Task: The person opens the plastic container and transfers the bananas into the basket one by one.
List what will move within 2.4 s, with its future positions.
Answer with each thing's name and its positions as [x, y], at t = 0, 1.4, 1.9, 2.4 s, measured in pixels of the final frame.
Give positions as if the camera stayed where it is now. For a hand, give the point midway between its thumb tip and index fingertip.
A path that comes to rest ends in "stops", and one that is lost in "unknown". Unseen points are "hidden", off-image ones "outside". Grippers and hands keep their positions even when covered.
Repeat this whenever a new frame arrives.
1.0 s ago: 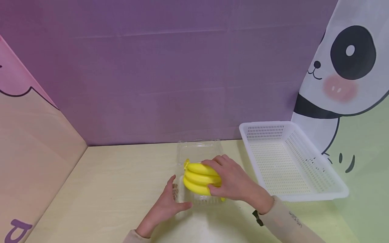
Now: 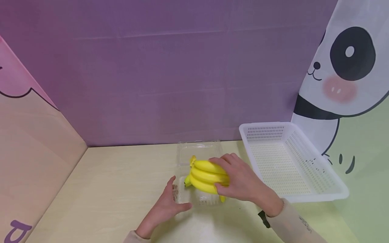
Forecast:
bunch of three yellow bananas: [211, 176] [226, 168] [235, 163] [242, 160]
right hand: [208, 171] [225, 165] [233, 160] [241, 158]

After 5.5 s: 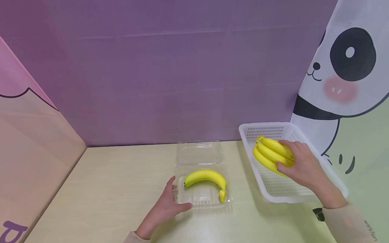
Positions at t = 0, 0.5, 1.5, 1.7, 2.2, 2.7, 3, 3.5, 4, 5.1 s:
bunch of three yellow bananas: [274, 157] [277, 159] [286, 164] [288, 165] [293, 167] [295, 168] [297, 170] stops
right hand: [271, 152] [275, 154] [281, 158] [282, 159] [285, 160] [287, 161] [288, 163] [288, 164] [290, 167] [287, 162]

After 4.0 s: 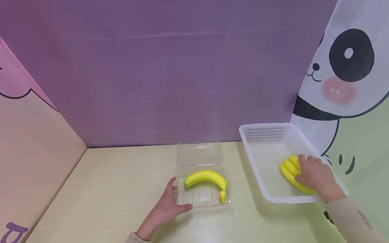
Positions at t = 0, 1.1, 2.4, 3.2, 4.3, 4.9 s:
right hand: [290, 168] [287, 163] [273, 156] [263, 158] [248, 163] [238, 165]

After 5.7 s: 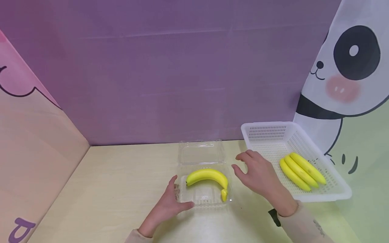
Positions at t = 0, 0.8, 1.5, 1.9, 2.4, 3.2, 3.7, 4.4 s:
single yellow banana: [210, 174] [210, 174] [210, 174] [210, 174] [209, 174] [209, 174] [206, 178] [201, 182]
right hand: [229, 163] [218, 165] [208, 166] [205, 168] [201, 170] [200, 173] [196, 177] [190, 182]

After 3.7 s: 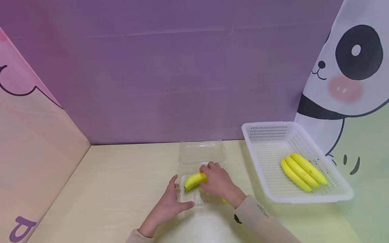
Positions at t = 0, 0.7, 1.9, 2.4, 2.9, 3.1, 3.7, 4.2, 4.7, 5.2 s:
single yellow banana: [207, 178] [201, 182] [205, 176] [204, 173] [206, 171] [206, 170] [208, 166] [211, 163] [217, 159] [225, 154]
right hand: [196, 176] [190, 182] [193, 175] [195, 173] [196, 171] [197, 170] [199, 167] [203, 164] [209, 159] [217, 154]

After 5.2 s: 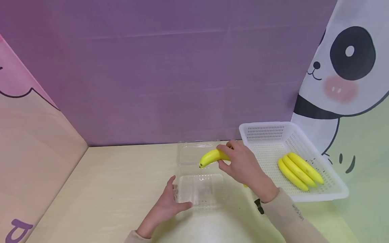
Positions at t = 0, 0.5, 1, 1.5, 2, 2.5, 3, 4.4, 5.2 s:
single yellow banana: [222, 155] [231, 150] [240, 147] [251, 145] [260, 145] [267, 147] [275, 152] [276, 163] [274, 166]
right hand: [215, 155] [222, 150] [231, 147] [241, 144] [249, 144] [256, 145] [266, 150] [265, 162] [264, 167]

